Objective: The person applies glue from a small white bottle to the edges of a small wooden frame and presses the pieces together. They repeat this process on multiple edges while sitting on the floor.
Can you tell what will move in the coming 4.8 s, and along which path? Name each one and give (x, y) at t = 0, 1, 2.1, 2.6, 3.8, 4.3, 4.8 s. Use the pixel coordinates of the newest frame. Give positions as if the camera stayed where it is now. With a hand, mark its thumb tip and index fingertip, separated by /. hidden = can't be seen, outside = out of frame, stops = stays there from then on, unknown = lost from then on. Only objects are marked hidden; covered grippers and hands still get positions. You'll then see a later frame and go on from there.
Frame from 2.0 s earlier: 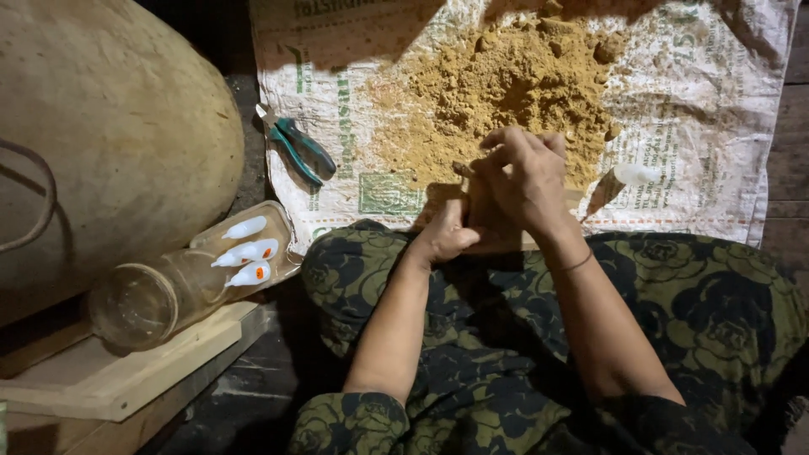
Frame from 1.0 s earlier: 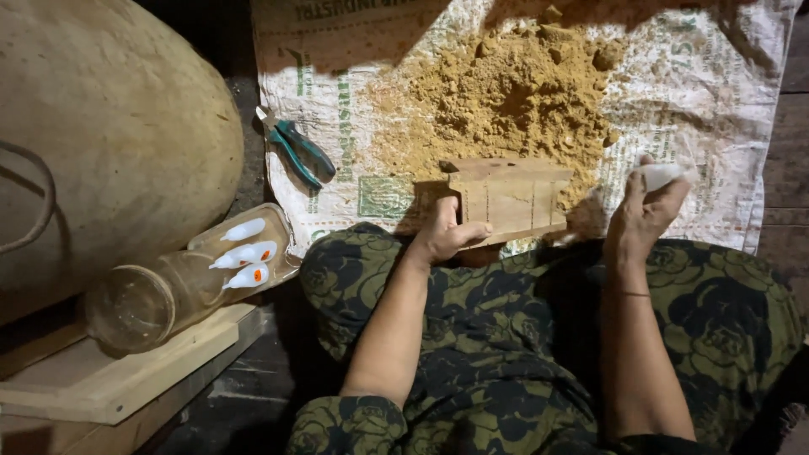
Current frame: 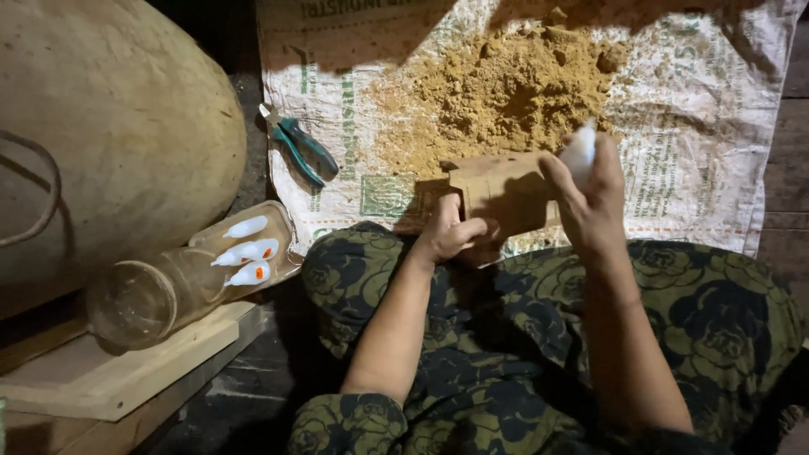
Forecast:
small white glue bottle: (579, 154) (488, 209) (475, 209) (474, 211) (494, 207) (508, 205) (521, 204)
left hand: (494, 228)/(474, 222) (482, 212)/(467, 216) (499, 226)/(487, 219) (496, 224)/(487, 227) (504, 219)/(483, 221) (494, 214)/(472, 222) (489, 225)/(491, 224)
right hand: (538, 157)/(563, 145) (488, 213)/(498, 204) (476, 216)/(484, 210) (474, 220)/(480, 212) (494, 214)/(498, 208) (510, 211)/(510, 203) (524, 206)/(523, 200)

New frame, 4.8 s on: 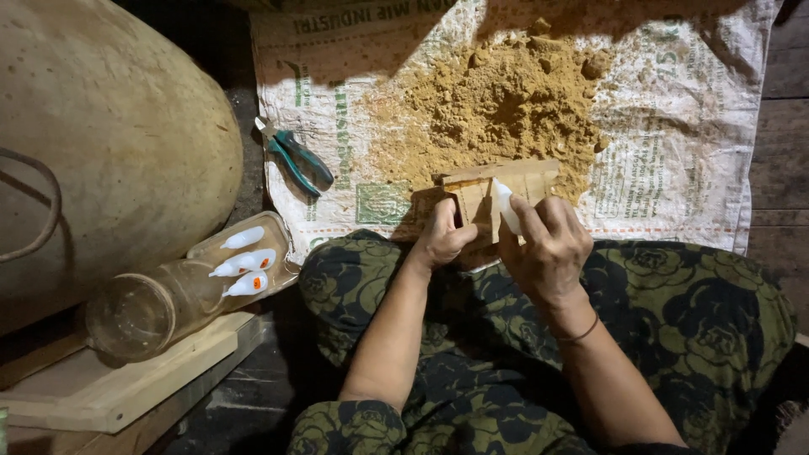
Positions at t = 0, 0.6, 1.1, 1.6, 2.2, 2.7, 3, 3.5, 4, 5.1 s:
small wooden box frame: (502, 200) (500, 201) (501, 201) (500, 202) (499, 202) (499, 203) (499, 202) (492, 201) (452, 167) (482, 185)
small white glue bottle: (508, 207) (523, 205) (535, 204) (543, 201) (557, 200) (566, 199) (606, 180) (665, 180) (655, 180) (655, 180)
left hand: (482, 229)/(483, 229) (486, 231)/(483, 224) (470, 231)/(468, 225) (472, 232)/(468, 223) (470, 231)/(469, 224) (472, 233)/(472, 223) (472, 231)/(467, 219) (486, 227)/(482, 223) (468, 214)/(457, 197) (438, 211)/(421, 187)
right hand: (513, 210)/(512, 203) (527, 207)/(525, 199) (539, 207)/(536, 197) (546, 205)/(547, 197) (563, 202)/(560, 196) (567, 202)/(569, 195) (596, 182)/(617, 184) (648, 182)/(680, 188) (660, 210)/(698, 186) (531, 208)/(540, 185)

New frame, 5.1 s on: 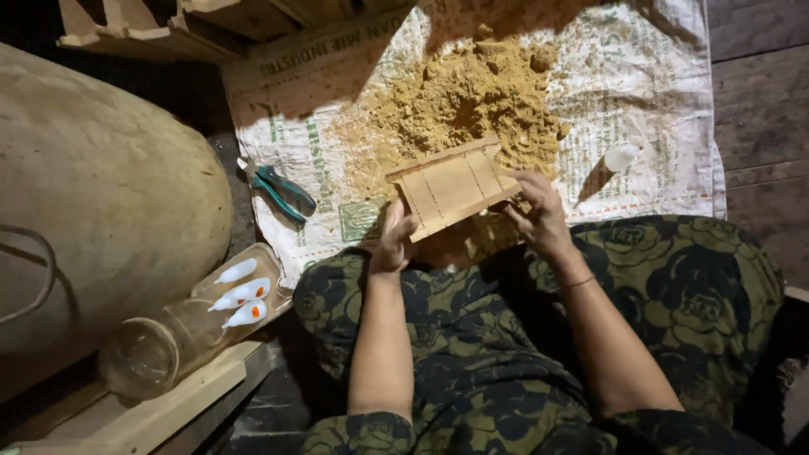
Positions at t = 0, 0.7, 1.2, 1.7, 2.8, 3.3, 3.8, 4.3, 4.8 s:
small wooden box frame: (451, 187) (433, 169) (446, 177) (449, 178) (453, 180) (452, 178) stops
left hand: (413, 218)/(400, 198) (450, 215)/(430, 196) (450, 223)/(438, 205) (452, 229)/(440, 215) (445, 230)/(435, 215) (447, 229)/(439, 213) (456, 229)/(447, 209) stops
right hand: (499, 202)/(501, 180) (515, 143)/(515, 140) (500, 189)/(503, 184) (505, 192)/(513, 166) (506, 191)/(516, 172) (508, 188)/(519, 171) (503, 189)/(518, 169) (507, 188)/(519, 166) (492, 201)/(518, 166)

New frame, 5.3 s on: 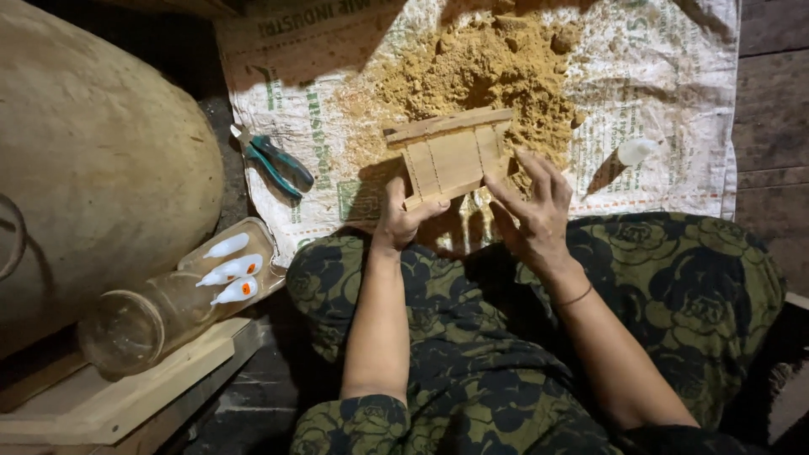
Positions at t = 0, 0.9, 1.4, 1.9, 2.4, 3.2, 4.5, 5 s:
small wooden box frame: (450, 157) (450, 152) (461, 154) (460, 154) (461, 157) (470, 158) stops
left hand: (457, 202)/(445, 179) (461, 203)/(437, 179) (465, 207)/(445, 184) (459, 206)/(445, 180) (456, 209)/(443, 178) (444, 214)/(431, 183) (461, 207)/(445, 172) (457, 205)/(445, 181)
right hand: (492, 201)/(486, 182) (545, 146)/(543, 138) (551, 151)/(555, 160) (467, 200)/(473, 170) (468, 203)/(467, 187) (474, 211)/(478, 183) (450, 189)/(454, 181) (453, 220)/(448, 205)

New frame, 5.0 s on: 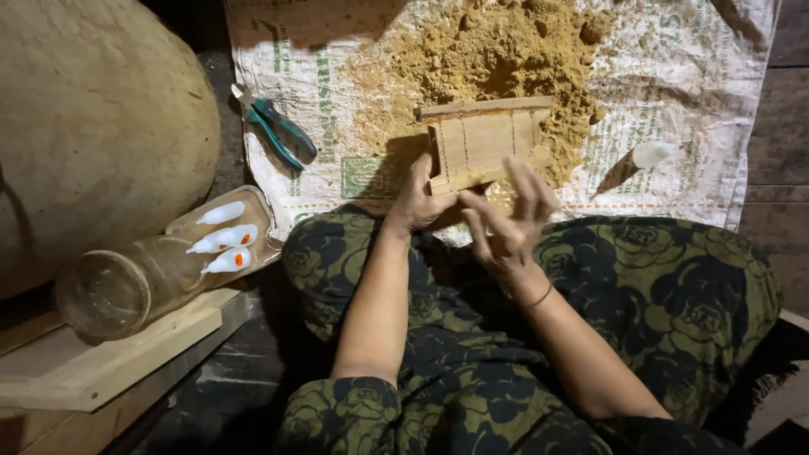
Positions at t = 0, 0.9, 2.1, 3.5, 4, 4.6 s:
left hand: (469, 193)/(459, 166) (474, 187)/(457, 156) (462, 196)/(454, 175) (461, 204)/(451, 182) (468, 200)/(458, 173) (444, 207)/(436, 180)
right hand: (466, 207)/(462, 191) (559, 147)/(560, 143) (446, 212)/(446, 178) (467, 210)/(466, 179) (476, 217)/(473, 198) (480, 206)/(480, 177)

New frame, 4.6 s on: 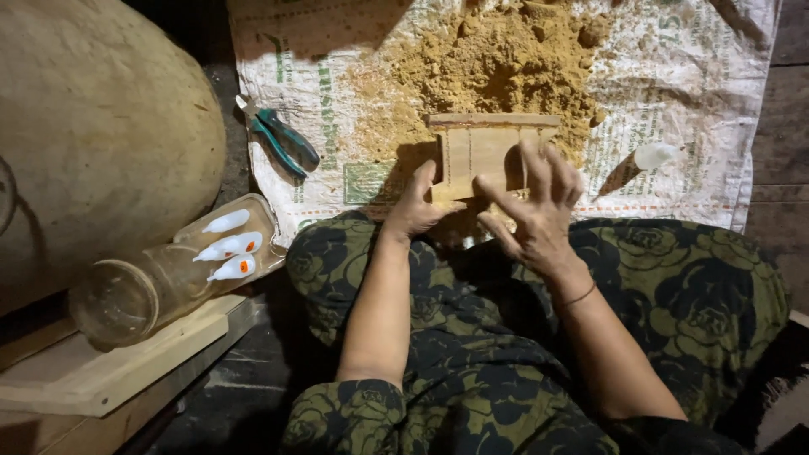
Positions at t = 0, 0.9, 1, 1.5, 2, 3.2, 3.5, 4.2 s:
left hand: (443, 211)/(435, 184) (462, 203)/(460, 163) (462, 204)/(454, 165) (434, 215)/(429, 184) (446, 214)/(429, 179) (440, 216)/(430, 189) (463, 211)/(453, 178) (445, 215)/(435, 191)
right hand: (478, 209)/(478, 181) (477, 217)/(470, 189) (492, 215)/(488, 204) (552, 173)/(553, 156) (539, 178)/(552, 153) (532, 195)/(557, 157) (525, 198)/(556, 156) (513, 190)/(560, 147)

